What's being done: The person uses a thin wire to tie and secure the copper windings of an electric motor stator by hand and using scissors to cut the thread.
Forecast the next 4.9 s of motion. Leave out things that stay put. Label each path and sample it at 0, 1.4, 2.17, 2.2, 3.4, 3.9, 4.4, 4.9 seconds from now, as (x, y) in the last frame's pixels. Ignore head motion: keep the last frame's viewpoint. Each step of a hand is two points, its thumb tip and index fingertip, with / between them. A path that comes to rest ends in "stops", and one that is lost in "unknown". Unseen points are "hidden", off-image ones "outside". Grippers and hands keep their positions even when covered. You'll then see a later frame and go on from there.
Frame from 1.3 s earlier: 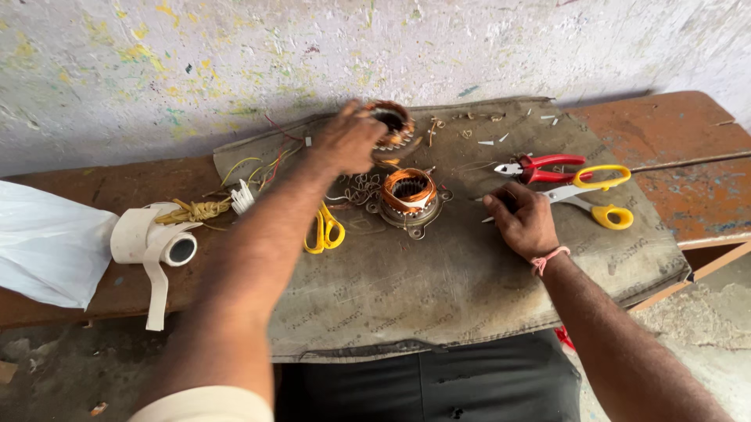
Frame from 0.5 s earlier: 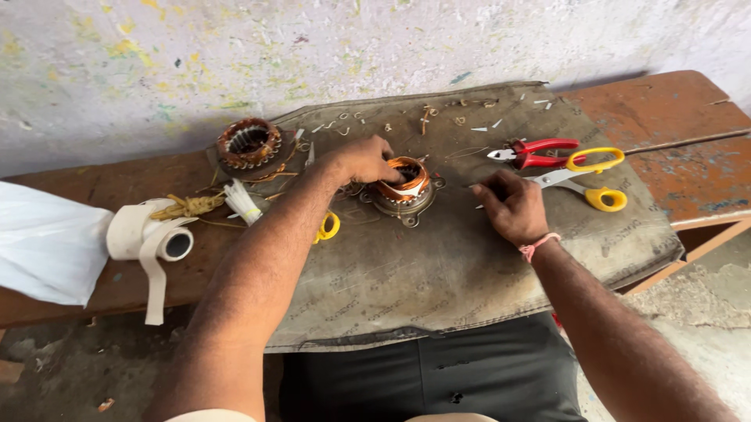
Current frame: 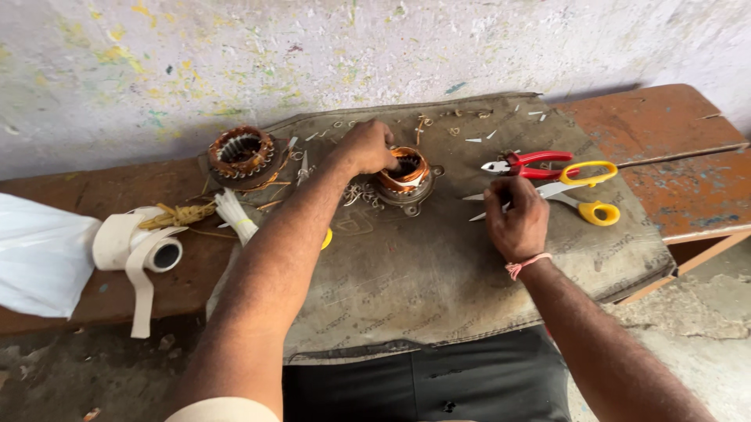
large yellow-handled scissors: (560, 191) (562, 190) (505, 184) (505, 183) (551, 165) (524, 128) (625, 102) (512, 189)
left hand: (398, 169)/(390, 141) (423, 174)/(427, 168) stops
right hand: (490, 190)/(497, 187) (489, 191)/(485, 180) (419, 167)/(431, 163) (419, 167)/(430, 163) (448, 163)/(459, 156) (429, 176)/(428, 170) (470, 140)/(478, 128) (422, 174)/(435, 169)

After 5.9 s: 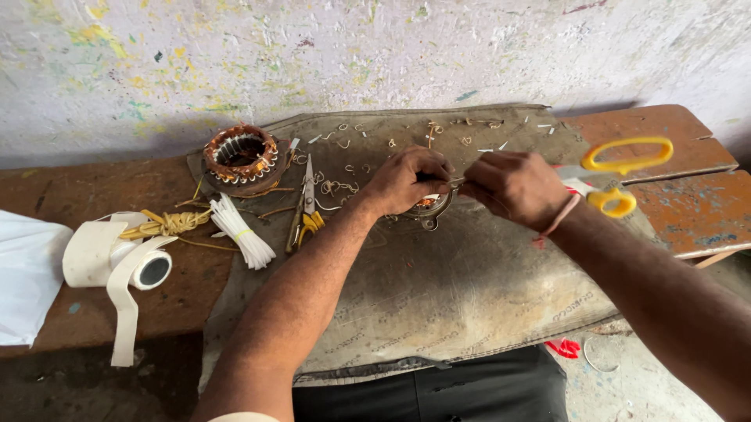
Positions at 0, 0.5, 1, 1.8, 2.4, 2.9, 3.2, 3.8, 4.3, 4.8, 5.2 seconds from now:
large yellow-handled scissors: (577, 179) (584, 158) (650, 210) (578, 233) (576, 201) (581, 189) (632, 214) (574, 141) (625, 159) (613, 216) (571, 226)
thin wire strands: (471, 216) (466, 226) hidden hidden (480, 215) (467, 225) (467, 221) (468, 212) (468, 205) (498, 211) (495, 218)
right hand: (462, 188)/(475, 182) (462, 191)/(469, 193) (516, 182)/(527, 177) (471, 201)/(484, 200) (469, 189)/(482, 185) (463, 200)/(478, 197) (497, 237)/(516, 227) (472, 184)/(477, 181) (495, 210)/(488, 210) (507, 201)/(519, 194) (478, 203)/(480, 181)

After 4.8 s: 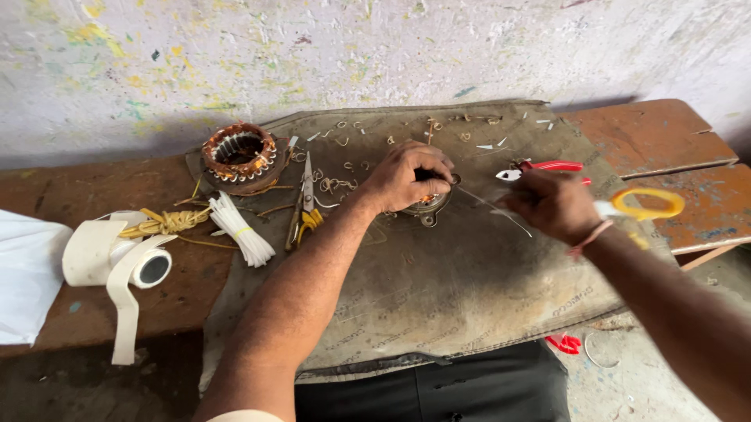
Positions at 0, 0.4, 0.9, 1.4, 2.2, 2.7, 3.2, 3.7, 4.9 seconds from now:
large yellow-handled scissors: (606, 211) (564, 222) (564, 222) (564, 222) (563, 218) (583, 212) (574, 155) (561, 146) (563, 168)
thin wire strands: (493, 207) (490, 215) hidden hidden hidden hidden hidden hidden (458, 225)
right hand: (501, 198)/(513, 191) (473, 200)/(473, 179) (482, 164)/(472, 187) (466, 186)/(474, 180) (499, 209)/(496, 200) (508, 184)/(505, 181) (474, 185)/(477, 172) (470, 190)/(464, 185) (473, 192)/(466, 185)

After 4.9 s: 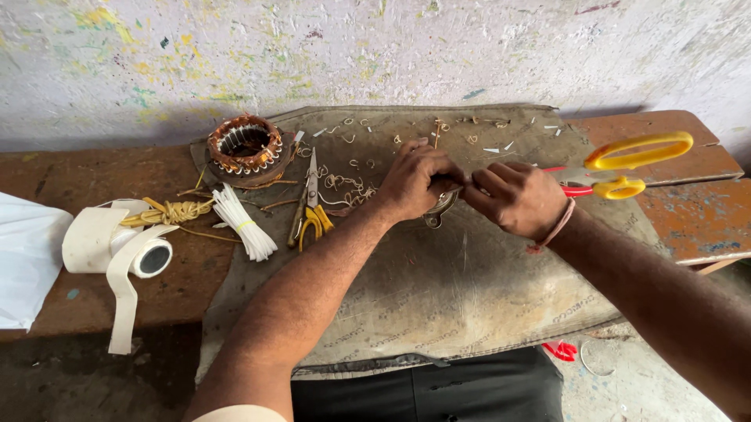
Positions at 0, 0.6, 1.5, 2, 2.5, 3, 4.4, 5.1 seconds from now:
large yellow-handled scissors: (580, 177) (666, 216) (607, 193) (623, 224) (567, 223) (570, 225) (571, 207) (594, 233)
thin wire strands: (465, 229) (467, 218) (470, 201) (480, 224) (488, 207) (493, 221) (479, 227) (481, 226)
right hand: (482, 196)/(476, 189) (511, 249)/(520, 238) (480, 213)/(492, 206) (504, 203)/(519, 194) (468, 194)/(481, 195) (473, 195)/(487, 192) (466, 197)/(479, 191) (538, 174)/(555, 174)

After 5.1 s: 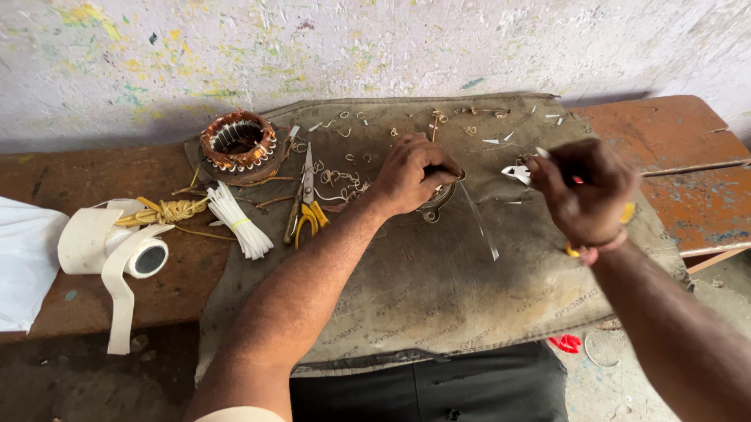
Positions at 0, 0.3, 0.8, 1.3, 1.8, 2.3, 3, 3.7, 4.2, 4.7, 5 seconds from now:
large yellow-handled scissors: (593, 223) (561, 230) (560, 193) (563, 187) (634, 206) (576, 175) (584, 177) (634, 217) (710, 241) (557, 220) (554, 214)
right hand: (535, 162)/(553, 161) (506, 190)/(514, 177) (471, 188)/(476, 173) (465, 189)/(472, 177) (514, 204)/(529, 191) (476, 188)/(476, 184) (476, 188)/(478, 182) (497, 240)/(508, 229) (574, 202)/(589, 197) (466, 186)/(482, 184) (463, 182)/(476, 182)

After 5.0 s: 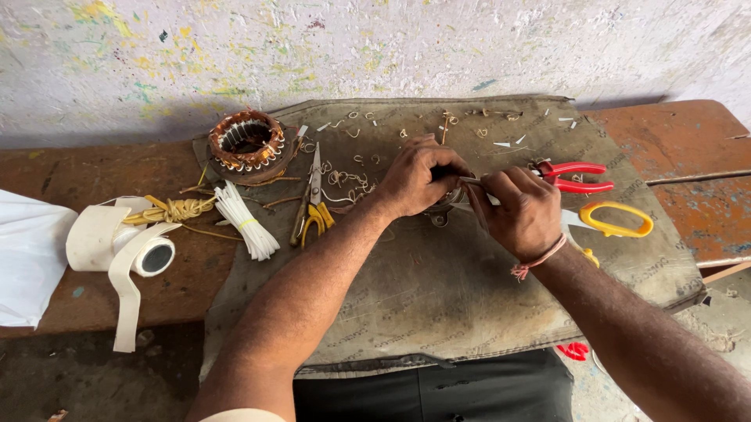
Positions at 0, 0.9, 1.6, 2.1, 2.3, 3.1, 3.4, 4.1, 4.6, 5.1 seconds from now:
large yellow-handled scissors: (566, 222) (598, 228) (618, 220) (598, 223) (582, 220) stops
thin wire strands: (482, 216) (478, 222) (476, 205) (513, 223) (513, 223) (513, 223) (513, 223) hidden hidden hidden
left hand: (463, 181)/(462, 177) (465, 181)/(461, 178) (464, 182)/(459, 181) (449, 173)/(462, 149) (426, 191)/(454, 145) (413, 210)/(484, 159) (430, 202)/(496, 149) (445, 212)/(494, 139) (422, 214)/(421, 171) (422, 212)/(423, 174)
right hand: (473, 186)/(487, 186) (486, 192)/(505, 190) (487, 221)/(504, 215) (503, 217)/(519, 216) (493, 214)/(509, 215) (497, 204)/(506, 206) (502, 206)/(509, 204) (501, 206)/(512, 208) (471, 205)/(480, 192) (468, 208)/(473, 201)

